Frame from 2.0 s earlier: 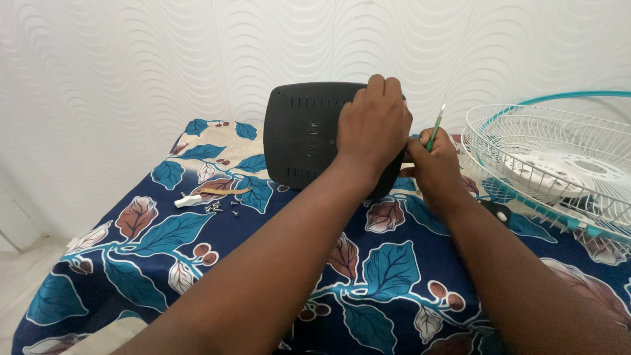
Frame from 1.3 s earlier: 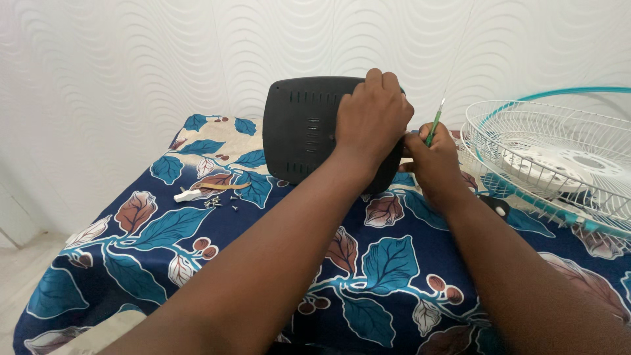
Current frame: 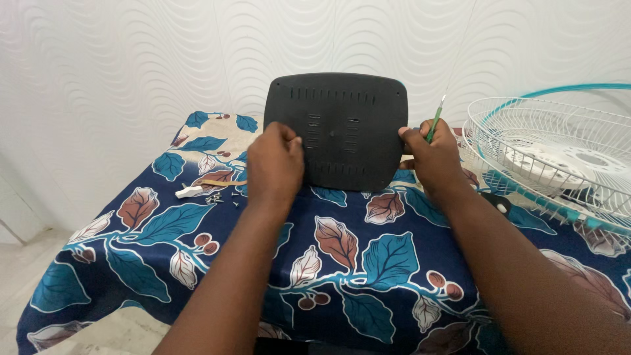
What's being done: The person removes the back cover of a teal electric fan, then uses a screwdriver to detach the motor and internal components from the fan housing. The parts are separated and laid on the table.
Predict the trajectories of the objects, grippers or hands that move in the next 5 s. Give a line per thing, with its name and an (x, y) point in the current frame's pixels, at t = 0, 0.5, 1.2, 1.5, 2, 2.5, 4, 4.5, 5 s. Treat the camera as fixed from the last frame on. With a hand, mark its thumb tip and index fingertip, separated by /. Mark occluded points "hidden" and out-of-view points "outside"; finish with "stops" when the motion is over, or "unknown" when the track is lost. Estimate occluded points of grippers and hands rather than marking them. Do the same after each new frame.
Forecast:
black vented base cover: (335, 131) (336, 129) (337, 128) (340, 129) (346, 129) (386, 104) (572, 141) (578, 161) (563, 157)
green screwdriver: (436, 120) (436, 118) (443, 119) (445, 119) (453, 117) (505, 117) hidden outside outside
left hand: (297, 137)/(291, 140) (226, 174)/(219, 175) (277, 108)/(265, 126) (278, 109)/(266, 126) (282, 106)/(269, 121) (329, 95)/(318, 89) (517, 152)/(520, 139) (540, 158)/(544, 148) (522, 163)/(528, 137)
right hand: (405, 130)/(419, 133) (406, 130)/(419, 131) (404, 132)/(426, 132) (404, 134)/(427, 134) (413, 130)/(436, 130) (458, 121)/(484, 122) outside/(630, 167) (612, 175)/outside (608, 169)/outside

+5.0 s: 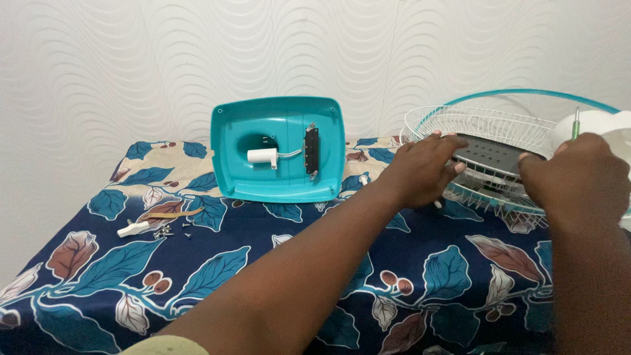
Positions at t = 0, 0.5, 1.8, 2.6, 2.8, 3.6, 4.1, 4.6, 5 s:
green screwdriver: (576, 126) (404, 141) (373, 151) (369, 151) (371, 150) (338, 151) (338, 160) stops
teal fan base housing: (278, 149) (278, 149) (302, 148) (297, 146) (297, 146) (305, 147) (311, 144) (307, 141) (312, 134)
white cylindrical capacitor with wires: (262, 156) (262, 156) (282, 163) (282, 166) (283, 166) (288, 164) (294, 156) (294, 144) (299, 139)
left hand: (461, 165)/(463, 142) (385, 177)/(393, 163) (288, 170)/(271, 161) (288, 171)/(273, 156) (289, 174)/(274, 160) (294, 169)/(285, 152) (298, 163)/(287, 139) (298, 151)/(271, 125) (289, 138)/(268, 108)
right hand: (528, 164)/(566, 168) (393, 150)/(400, 158) (354, 154)/(353, 154) (360, 154)/(364, 148) (363, 152)/(368, 145) (338, 161)/(342, 149) (329, 163)/(334, 152) stops

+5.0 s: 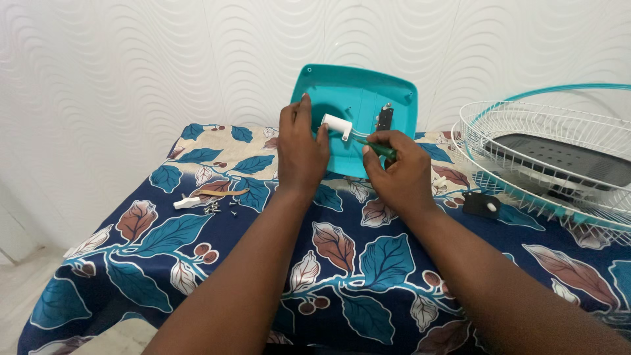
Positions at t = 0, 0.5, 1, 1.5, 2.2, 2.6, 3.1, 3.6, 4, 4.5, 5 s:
green screwdriver: (376, 147) (374, 148) (372, 150) (363, 156) (360, 160) (360, 158) (362, 155) (364, 158) stops
teal fan base housing: (353, 121) (355, 126) (349, 133) (344, 134) (336, 137) (342, 136) (347, 135) stops
white cylindrical capacitor with wires: (337, 126) (339, 130) (333, 138) (327, 143) (319, 144) (325, 143) (330, 142) (331, 143) stops
left hand: (325, 126)/(305, 94) (328, 130)/(312, 100) (330, 148)/(322, 122) (325, 153)/(315, 133) (315, 149)/(305, 132) (328, 151)/(318, 130) (331, 150)/(321, 131) (331, 153)/(323, 133) (331, 153)/(323, 133) (334, 156)/(324, 140) (334, 155)/(324, 142)
right hand: (366, 150)/(372, 139) (366, 151)/(370, 141) (363, 152)/(369, 144) (353, 158)/(360, 152) (348, 161)/(357, 156) (349, 161)/(358, 154) (350, 155)/(358, 150) (347, 157)/(363, 156) (346, 158)/(363, 159) stops

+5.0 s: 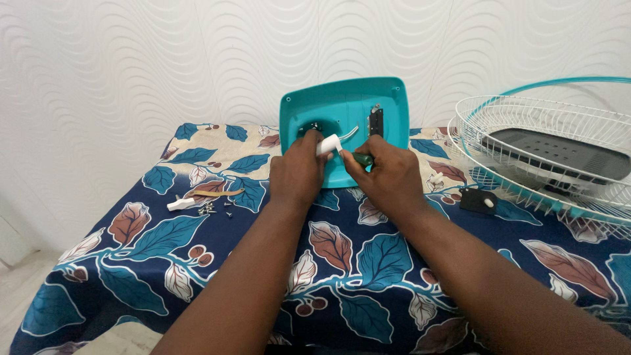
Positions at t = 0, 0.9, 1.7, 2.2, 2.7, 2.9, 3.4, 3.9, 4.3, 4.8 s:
left hand: (329, 153)/(319, 140) (330, 153)/(319, 140) (329, 152)/(320, 138) (329, 152)/(319, 135) (328, 153)/(320, 135) (329, 153)/(320, 134) (329, 156)/(321, 136) (330, 157)/(320, 136) (329, 159)/(320, 137) (336, 160)/(333, 147)
right hand: (342, 155)/(362, 158) (345, 154)/(367, 157) (347, 152)/(371, 165) (344, 166)/(344, 157) (352, 169)/(349, 163) (347, 162)/(349, 151) (350, 172)/(346, 163) (349, 151)/(357, 154) (345, 166)/(347, 151) (347, 170)/(343, 148)

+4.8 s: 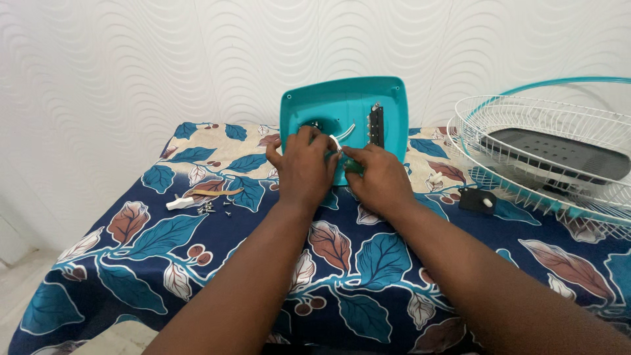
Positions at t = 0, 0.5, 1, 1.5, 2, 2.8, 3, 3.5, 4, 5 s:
green screwdriver: (352, 165) (352, 161) (352, 156) (346, 153) (348, 153) (349, 155) (349, 154) (350, 152) (366, 147) (361, 149)
white cylindrical capacitor with wires: (333, 144) (329, 147) (331, 149) (330, 148) (330, 148) (330, 148) (330, 147) (330, 149) (335, 155) (335, 162)
left hand: (336, 160)/(332, 147) (331, 159)/(328, 137) (333, 161)/(328, 147) (333, 160)/(328, 144) (334, 160)/(327, 140) (334, 159)/(326, 138) (335, 160)/(326, 137) (336, 160)/(328, 135) (341, 161)/(333, 138) (333, 153)/(335, 143)
right hand: (347, 170)/(343, 148) (349, 165)/(345, 151) (341, 160)/(349, 155) (338, 158)/(348, 151) (342, 155)/(352, 152) (341, 160)/(351, 155) (341, 158)/(350, 154) (341, 158)/(353, 152) (350, 148)/(359, 146) (342, 150)/(347, 149)

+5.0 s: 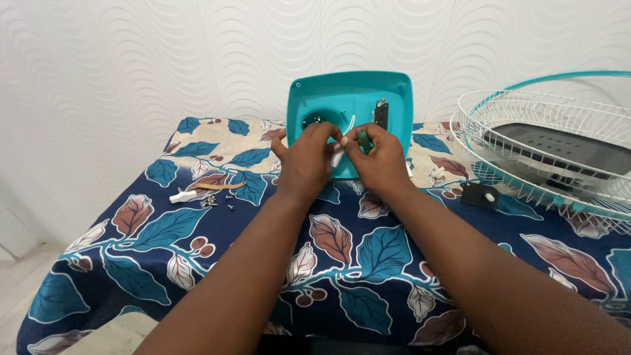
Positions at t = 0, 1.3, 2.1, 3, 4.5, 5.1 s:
green screwdriver: (364, 141) (356, 149) (354, 151) (359, 153) (446, 155) (427, 134)
left hand: (335, 146)/(338, 135) (312, 200)/(302, 199) (214, 197)/(217, 193) (334, 177)/(316, 163) (371, 177)/(367, 166) (379, 169)/(369, 161)
right hand: (345, 142)/(350, 142) (341, 147)/(342, 143) (338, 149)/(339, 145) (342, 159)/(343, 153) (442, 165)/(450, 158) (429, 109)/(415, 129)

